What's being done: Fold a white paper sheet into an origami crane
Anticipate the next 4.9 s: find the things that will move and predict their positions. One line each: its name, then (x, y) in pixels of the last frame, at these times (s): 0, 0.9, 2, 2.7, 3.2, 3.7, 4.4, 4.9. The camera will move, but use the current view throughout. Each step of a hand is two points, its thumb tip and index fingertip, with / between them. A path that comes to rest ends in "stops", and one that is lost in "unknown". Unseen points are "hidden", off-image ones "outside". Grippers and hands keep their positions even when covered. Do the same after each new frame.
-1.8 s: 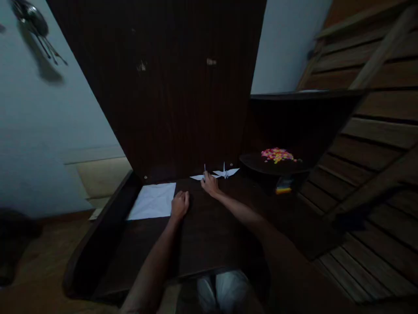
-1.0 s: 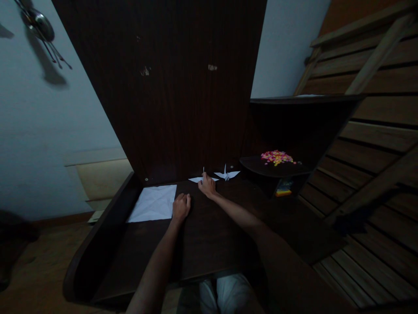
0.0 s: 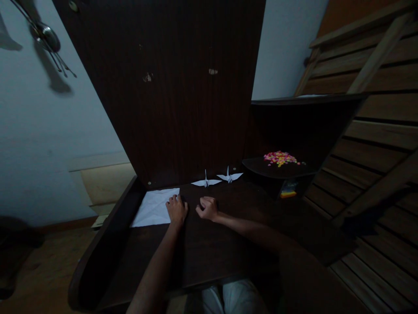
white paper sheet: (157, 207) (156, 207) (171, 194) (205, 205) (204, 200) (206, 197) (203, 212) (204, 211)
left hand: (184, 202)/(180, 197) (176, 203)/(174, 200) (174, 180)/(169, 186) (190, 198)/(187, 198) (193, 202)/(189, 196) (197, 205)/(190, 194) (201, 215)/(193, 198) (198, 207)/(194, 201)
right hand: (198, 206)/(203, 209) (216, 206)/(224, 212) (214, 202)/(218, 207) (226, 194)/(215, 197) (218, 200)/(217, 201) unknown

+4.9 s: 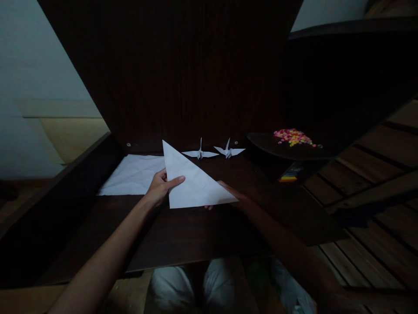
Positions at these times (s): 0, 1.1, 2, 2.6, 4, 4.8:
white paper sheet: (191, 184) (204, 179) (200, 193) (197, 202) (195, 210) (195, 212)
left hand: (185, 179)/(181, 172) (196, 189)/(196, 171) (191, 177)/(188, 180) (190, 176)/(188, 185) (189, 175)/(188, 182) (189, 175)/(191, 179)
right hand: (208, 184)/(203, 192) (215, 179)/(213, 170) (210, 180)/(212, 184) (204, 190)/(206, 194) (200, 198)/(203, 199) (200, 200)/(204, 202)

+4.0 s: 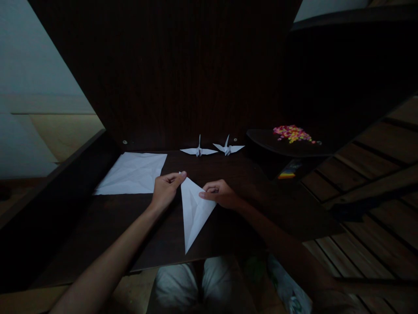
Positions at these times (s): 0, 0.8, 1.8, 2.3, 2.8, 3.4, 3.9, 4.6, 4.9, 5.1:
white paper sheet: (195, 208) (194, 211) (198, 219) (199, 200) (195, 185) (195, 189) (198, 182) (196, 185) (198, 189) (205, 205)
left hand: (188, 174)/(187, 180) (188, 174)/(190, 177) (198, 194)/(197, 194) (192, 179)/(190, 179) (198, 187)/(197, 181) (188, 174)/(201, 179) (203, 195)/(203, 191) (202, 193)/(202, 199) (203, 200)/(201, 207) (205, 214)/(202, 221)
right hand: (199, 196)/(203, 198) (200, 198)/(203, 200) (200, 196)/(202, 198) (202, 193)/(204, 193) (205, 185)/(202, 180) (211, 182)/(205, 182) (214, 176)/(207, 171) (206, 181)/(207, 182) (207, 188)/(207, 187) (204, 200)/(205, 201)

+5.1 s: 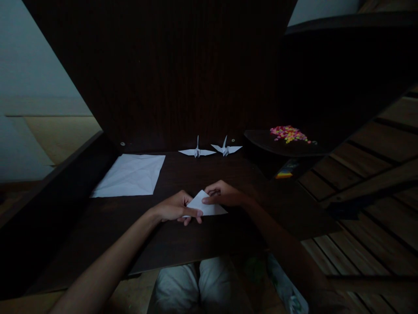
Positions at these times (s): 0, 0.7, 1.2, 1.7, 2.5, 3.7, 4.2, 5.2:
white paper sheet: (204, 206) (208, 214) (199, 196) (199, 180) (197, 181) (190, 175) (194, 177) (200, 189)
left hand: (204, 215)/(202, 222) (206, 225)/(202, 234) (203, 207)/(202, 216) (191, 178)/(187, 185) (191, 179)/(189, 188) (180, 171)/(179, 180) (186, 175)/(186, 185) (197, 187)/(191, 198)
right hand: (203, 201)/(204, 202) (200, 200)/(203, 202) (202, 196)/(205, 198) (201, 191)/(199, 185) (199, 192)/(200, 196) (199, 190)/(200, 197) (200, 186)/(203, 192) (204, 181)/(208, 189)

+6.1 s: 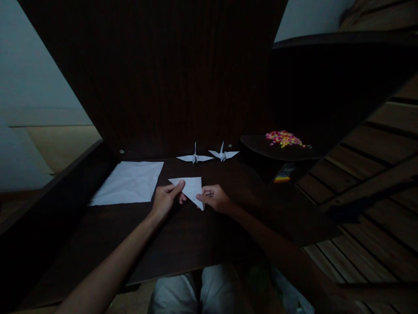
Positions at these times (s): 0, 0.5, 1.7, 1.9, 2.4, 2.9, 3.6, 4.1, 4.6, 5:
left hand: (184, 182)/(185, 197) (176, 177)/(179, 192) (185, 184)/(185, 187) (184, 186)/(183, 187) (194, 192)/(190, 186) (193, 193)/(187, 183) (193, 193)/(191, 189) (193, 193)/(189, 188) (194, 192)/(192, 188) (193, 187)/(194, 194)
right hand: (195, 198)/(201, 202) (196, 190)/(197, 190) (203, 183)/(203, 187) (206, 179)/(206, 184) (207, 178)/(208, 186) (209, 179)/(213, 185) (218, 169)/(213, 184) (212, 174)/(213, 184) (207, 179)/(208, 190) (216, 171)/(215, 183)

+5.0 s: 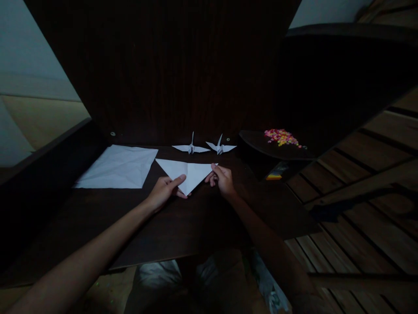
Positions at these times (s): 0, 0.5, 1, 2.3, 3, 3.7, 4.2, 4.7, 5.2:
white paper sheet: (187, 175) (188, 174) (185, 173) (193, 192) (191, 209) (178, 218) (180, 209) (193, 199) (184, 209)
left hand: (187, 177)/(187, 184) (178, 171)/(179, 176) (172, 167)/(170, 172) (189, 203)/(195, 183) (194, 195)/(194, 182) (190, 191)/(192, 182) (185, 184)/(186, 172) (174, 186)/(185, 178) (185, 198)/(188, 190)
right hand: (212, 163)/(209, 175) (212, 163)/(211, 172) (210, 167)/(210, 168) (207, 169)/(207, 159) (197, 183)/(197, 168) (193, 187)/(193, 180) (190, 179)/(192, 174) (188, 180)/(187, 174) (184, 182)/(180, 173)

